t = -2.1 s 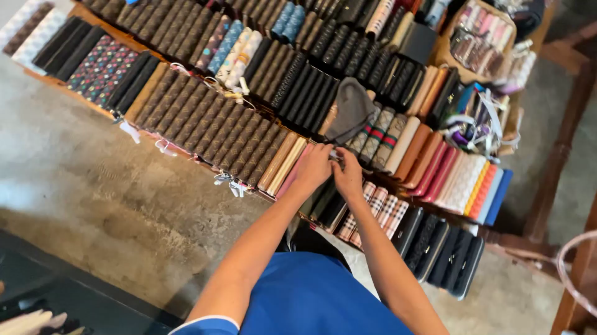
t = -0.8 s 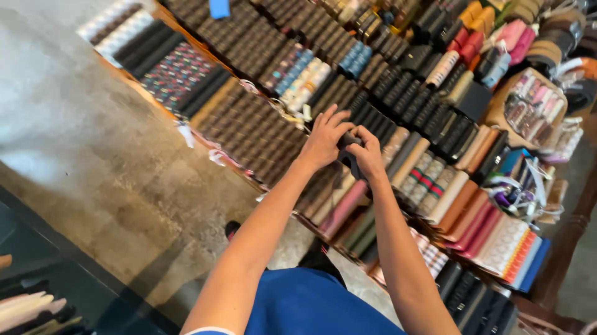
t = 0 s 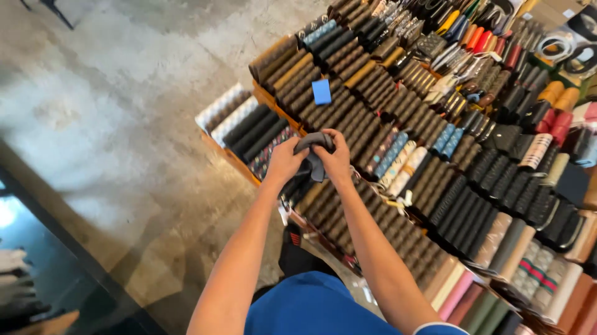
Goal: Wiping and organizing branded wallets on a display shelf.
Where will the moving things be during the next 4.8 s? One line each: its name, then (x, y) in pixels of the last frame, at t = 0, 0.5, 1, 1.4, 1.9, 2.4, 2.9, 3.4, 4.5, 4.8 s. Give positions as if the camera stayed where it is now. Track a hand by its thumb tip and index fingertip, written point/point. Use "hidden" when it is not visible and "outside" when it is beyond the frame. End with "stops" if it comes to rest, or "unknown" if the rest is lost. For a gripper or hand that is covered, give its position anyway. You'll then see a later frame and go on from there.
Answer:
grey cleaning cloth: (314, 152) (280, 86) (253, 54) (281, 64) (302, 70) (284, 49) (278, 47) (271, 52) (265, 38) (265, 22)
blue card: (321, 91) (321, 91) (321, 91) (321, 91) (325, 81) (284, 81) (276, 81) stops
brown and tan monogram wallet with white tag: (272, 52) (272, 52) (272, 52) (272, 52) (272, 52) (272, 52) (272, 52) (292, 39) (287, 28) (288, 13)
left hand: (307, 152)/(303, 146) (276, 94)/(274, 90) (251, 63)/(254, 60) (283, 58)/(283, 57) (308, 67)/(312, 72) (294, 52)/(312, 43) (290, 48)/(288, 54) (285, 53)/(282, 57) (277, 39)/(277, 42) (275, 27)/(277, 29)
right hand: (316, 146)/(323, 131) (283, 92)/(290, 83) (253, 62)/(268, 57) (304, 66)/(308, 67) (322, 91)/(326, 87) (289, 85)/(299, 84) (283, 52)/(291, 38) (287, 61)/(295, 46) (287, 51)/(299, 38) (283, 30)/(295, 32)

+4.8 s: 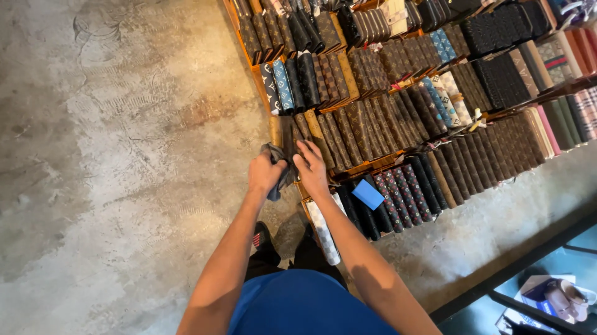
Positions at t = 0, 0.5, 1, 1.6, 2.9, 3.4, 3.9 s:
grey cleaning cloth: (277, 171) (302, 164) (329, 133) (325, 161) (323, 122) (340, 126) (383, 204)
brown and tan monogram wallet with white tag: (282, 140) (325, 158) (323, 171) (336, 137) (335, 163) (336, 178) (371, 152)
left hand: (282, 162)/(273, 158) (304, 156)/(303, 139) (331, 144)/(328, 122) (326, 175)/(325, 164) (331, 135)/(328, 132) (337, 147)/(339, 129) (348, 206)/(373, 196)
right hand: (296, 156)/(298, 142) (338, 156)/(312, 150) (342, 156)/(318, 147) (352, 145)/(327, 142) (353, 152)/(329, 145) (362, 151)/(331, 142) (406, 152)/(365, 140)

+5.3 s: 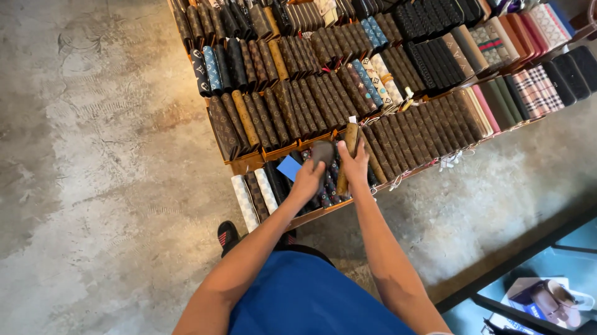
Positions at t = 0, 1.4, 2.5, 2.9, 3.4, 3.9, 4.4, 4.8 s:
grey cleaning cloth: (322, 158) (208, 110) (269, 121) (266, 136) (283, 94) (267, 110) (288, 122) (296, 141)
tan and brown monogram wallet: (223, 128) (218, 108) (290, 101) (300, 116) (298, 145) (295, 132) (307, 143) (323, 146)
left hand: (325, 166)/(323, 169) (230, 118)/(212, 119) (265, 146)/(267, 123) (265, 156)/(269, 139) (289, 116)/(287, 97) (267, 116)/(271, 112) (295, 129)/(296, 132) (302, 152)/(299, 145)
right hand: (341, 143)/(362, 138) (247, 108)/(247, 115) (297, 100)/(272, 102) (313, 110)/(305, 103) (306, 124)/(284, 122) (308, 125)/(294, 123) (311, 134)/(298, 134) (308, 150)/(339, 133)

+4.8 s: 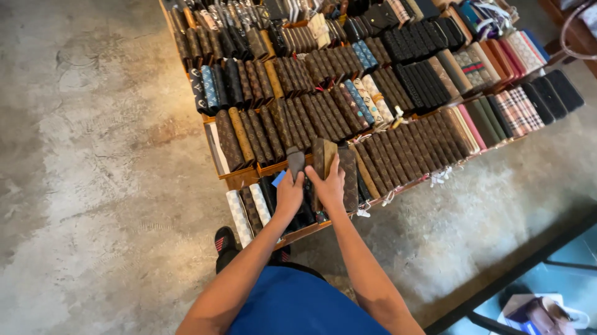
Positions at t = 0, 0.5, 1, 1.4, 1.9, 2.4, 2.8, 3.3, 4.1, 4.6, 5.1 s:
grey cleaning cloth: (296, 161) (274, 154) (225, 130) (221, 118) (218, 114) (269, 114) (274, 135) (304, 115) (298, 122) (280, 162) (285, 163)
tan and brown monogram wallet: (323, 166) (323, 189) stops
dark brown monogram wallet: (229, 140) (229, 140) (229, 140) (237, 130) (238, 134) (279, 157) (295, 143) (307, 164) (306, 171) (327, 147) (298, 157)
left hand: (302, 173)/(299, 165) (280, 164)/(276, 165) (237, 137)/(231, 141) (239, 132)/(220, 125) (227, 130)/(214, 127) (266, 138)/(262, 122) (269, 147)/(262, 131) (301, 133)/(298, 115) (301, 143)/(300, 122) (278, 172)/(275, 163) (302, 166)/(296, 161)
right hand: (308, 171)/(339, 154) (285, 167)/(286, 153) (247, 135)/(250, 128) (253, 128)/(256, 127) (247, 125)/(252, 122) (291, 134)/(266, 131) (306, 135)/(299, 127) (323, 138)/(297, 136) (324, 149)/(296, 146) (346, 137)/(318, 133) (306, 153)/(304, 140)

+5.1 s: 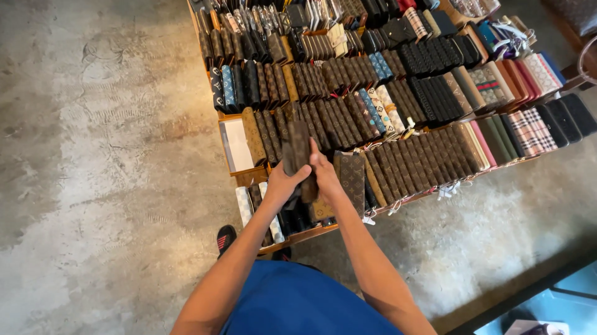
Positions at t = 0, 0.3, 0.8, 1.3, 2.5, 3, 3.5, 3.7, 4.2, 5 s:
grey cleaning cloth: (290, 163) (277, 182) (285, 176) (265, 151) (273, 130) (292, 149) (319, 123) (333, 142) (299, 123) (315, 123)
dark brown monogram wallet: (303, 158) (297, 174) (294, 199) stops
monogram wallet with tan spine: (254, 136) (254, 136) (254, 136) (254, 136) (287, 126) (324, 141) (315, 172) (327, 156) (328, 147) (330, 157)
left hand: (306, 167)/(301, 162) (296, 182)/(288, 179) (280, 182)/(271, 171) (267, 156)/(261, 151) (281, 140)/(272, 123) (282, 158)/(282, 150) (320, 142)/(317, 123) (341, 169)/(331, 153) (299, 129)/(306, 132) (317, 131)/(313, 113)
right hand: (312, 155)/(310, 141) (304, 175)/(312, 151) (298, 186)/(299, 167) (272, 159)/(271, 141) (294, 126)/(270, 133) (341, 127)/(317, 125) (336, 148)/(310, 145) (355, 140)/(320, 132) (350, 137)/(334, 134) (334, 153)/(338, 138)

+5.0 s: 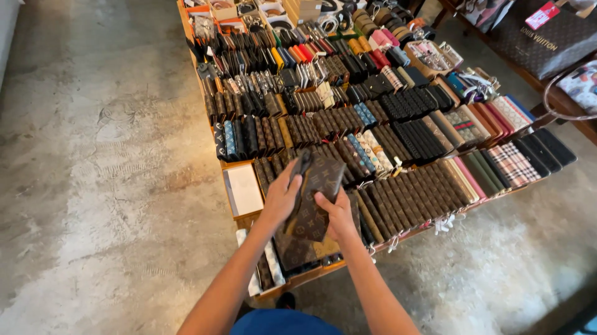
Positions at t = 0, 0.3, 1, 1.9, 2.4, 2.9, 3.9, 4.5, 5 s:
grey cleaning cloth: (300, 166) (311, 162) (311, 215) (301, 159) stops
monogram wallet with tan spine: (315, 197) (314, 209) (330, 221) (323, 213) stops
orange box tray with white lining: (243, 189) (243, 189) (243, 189) (243, 189) (244, 182) (203, 185) (218, 184) (237, 176) (230, 179)
left hand: (300, 174)/(297, 157) (303, 166)/(305, 154) (307, 215)/(307, 205) (265, 196)/(266, 188) (234, 207)/(222, 194) (198, 193)/(181, 185) (212, 192)/(203, 185) (237, 198)/(228, 185) (268, 201)/(263, 188)
right hand: (318, 194)/(322, 179) (314, 209)/(316, 190) (332, 213)/(336, 207) (267, 196)/(264, 183) (241, 215)/(240, 202) (209, 216)/(210, 208) (214, 216)/(212, 206) (243, 204)/(245, 192) (278, 209)/(279, 193)

